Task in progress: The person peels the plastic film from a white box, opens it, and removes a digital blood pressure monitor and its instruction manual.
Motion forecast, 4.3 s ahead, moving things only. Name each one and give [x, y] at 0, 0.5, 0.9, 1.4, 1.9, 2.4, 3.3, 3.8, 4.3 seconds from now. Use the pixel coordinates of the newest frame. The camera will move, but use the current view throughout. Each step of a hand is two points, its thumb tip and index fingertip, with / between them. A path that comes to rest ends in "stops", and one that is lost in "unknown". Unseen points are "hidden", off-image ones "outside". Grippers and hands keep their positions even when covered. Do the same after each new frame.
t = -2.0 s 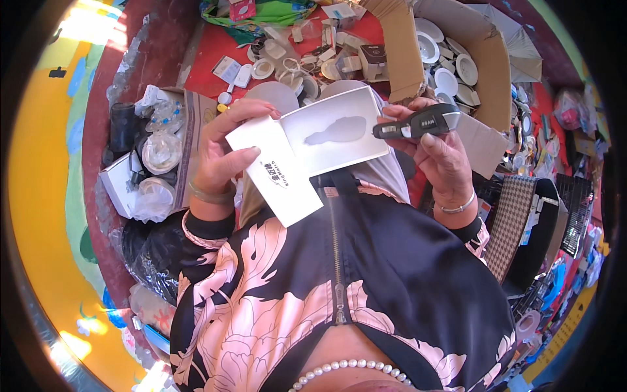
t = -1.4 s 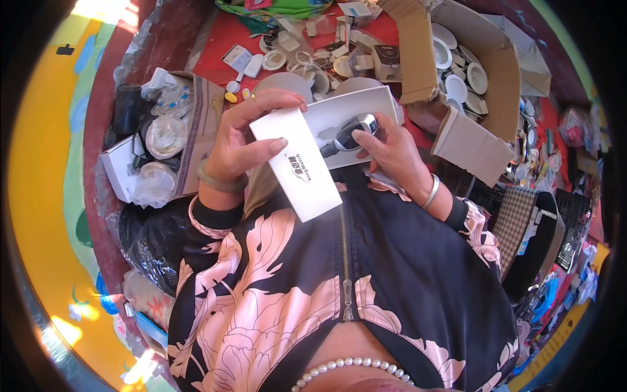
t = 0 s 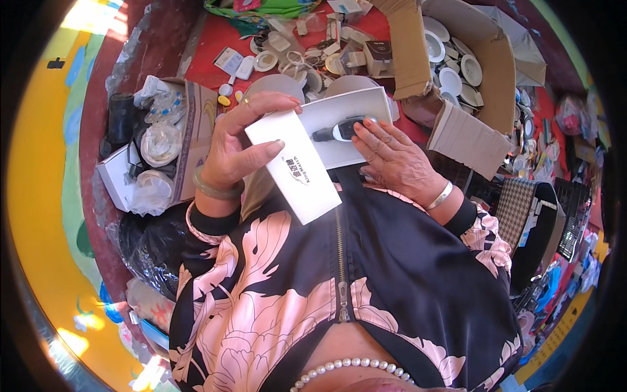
black car charger: [345, 130] [345, 128] [358, 130] hidden hidden hidden hidden hidden hidden
white box base with molded insert: [345, 125] [345, 123] [359, 126] hidden hidden hidden hidden hidden hidden
white printed box lid: [293, 167] [300, 163] [316, 155] [339, 145] [335, 134] [352, 128] [364, 128] [368, 121] [386, 110]
left hand: [276, 149]/[292, 105] [285, 144]/[301, 102] [304, 132]/[317, 94] [400, 97]/[388, 77] [275, 90]/[285, 84] [302, 92]/[307, 87] [328, 111]/[328, 98] [336, 126]/[303, 76] [368, 161]/[330, 53]
right hand: [367, 169]/[357, 139] [364, 166]/[354, 136] [397, 132]/[391, 109] [382, 140]/[379, 98] [381, 136]/[386, 101] [400, 121]/[399, 94] [411, 117]/[401, 100] [415, 120]/[414, 92] [430, 143]/[408, 86]

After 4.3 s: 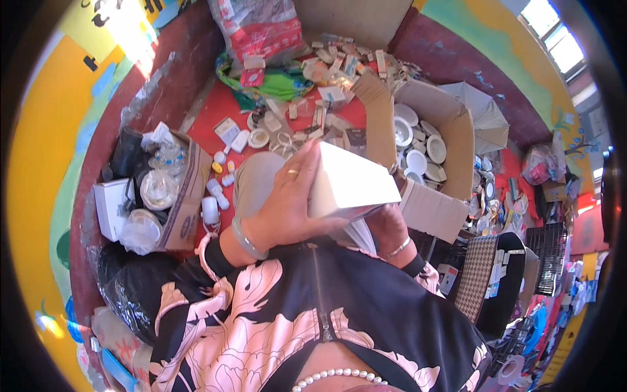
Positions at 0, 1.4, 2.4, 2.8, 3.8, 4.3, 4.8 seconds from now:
white printed box lid: [353, 184] [336, 219] [335, 196] [336, 190] [335, 162] [313, 134] [331, 78]
left hand: [338, 222]/[316, 141] [303, 173]/[317, 172] [294, 156]/[313, 159] [302, 160]/[313, 163] [306, 173]/[311, 164] [274, 122]/[265, 113] [214, 119]/[223, 124]
right hand: [386, 208]/[372, 167] [383, 193]/[363, 170] [367, 177]/[368, 167] [381, 170]/[366, 168] [371, 170]/[363, 166] [340, 143]/[332, 142] [342, 63]/[345, 71]

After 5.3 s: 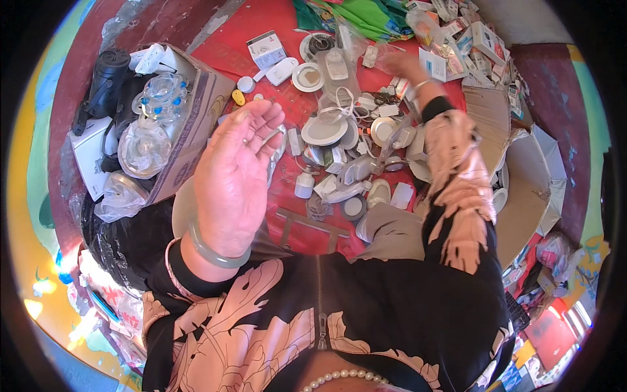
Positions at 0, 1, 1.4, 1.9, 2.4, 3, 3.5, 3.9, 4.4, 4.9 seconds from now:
white flat cable: [343, 106] [399, 79] [373, 99] [299, 151] [327, 133] [282, 135] [282, 112] [306, 113] [240, 117] [196, 195]
grey-beige cloth rag: hidden hidden hidden hidden hidden hidden hidden [315, 195] [401, 304] [376, 295]
left hand: [234, 115]/[260, 104] [359, 115]/[387, 120] [325, 101]/[358, 107] [300, 160]/[309, 161] [328, 159]/[336, 151] [239, 110]/[263, 113] [272, 130]/[279, 114] [290, 114]/[293, 121] [181, 92]/[219, 102] [168, 191]/[176, 180]
right hand: [387, 68]/[386, 61] [455, 101]/[427, 90] [452, 117]/[434, 115] [308, 208]/[298, 182] [352, 159]/[352, 158] [352, 185]/[349, 180] [313, 211]/[313, 206] [322, 185]/[324, 179] [453, 303]/[445, 299] [411, 319]/[408, 303]

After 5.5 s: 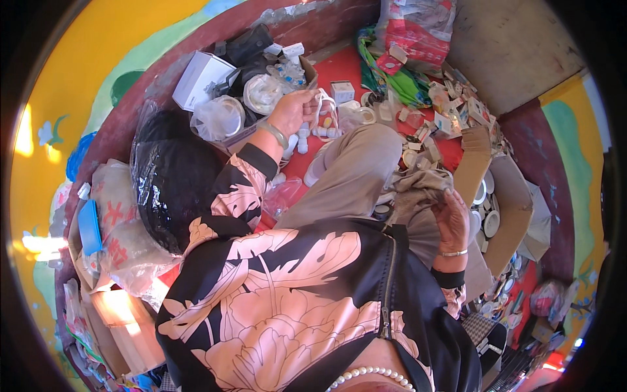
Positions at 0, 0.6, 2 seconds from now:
white flat cable: [324, 114] [264, 94] [334, 79]
grey-beige cloth rag: [419, 189] [423, 193] [444, 201]
left hand: [311, 91]/[320, 94] [251, 74]/[247, 79] [353, 157]/[364, 149]
right hand: [448, 194]/[444, 186] [450, 195]/[448, 189] [455, 230]/[459, 217]

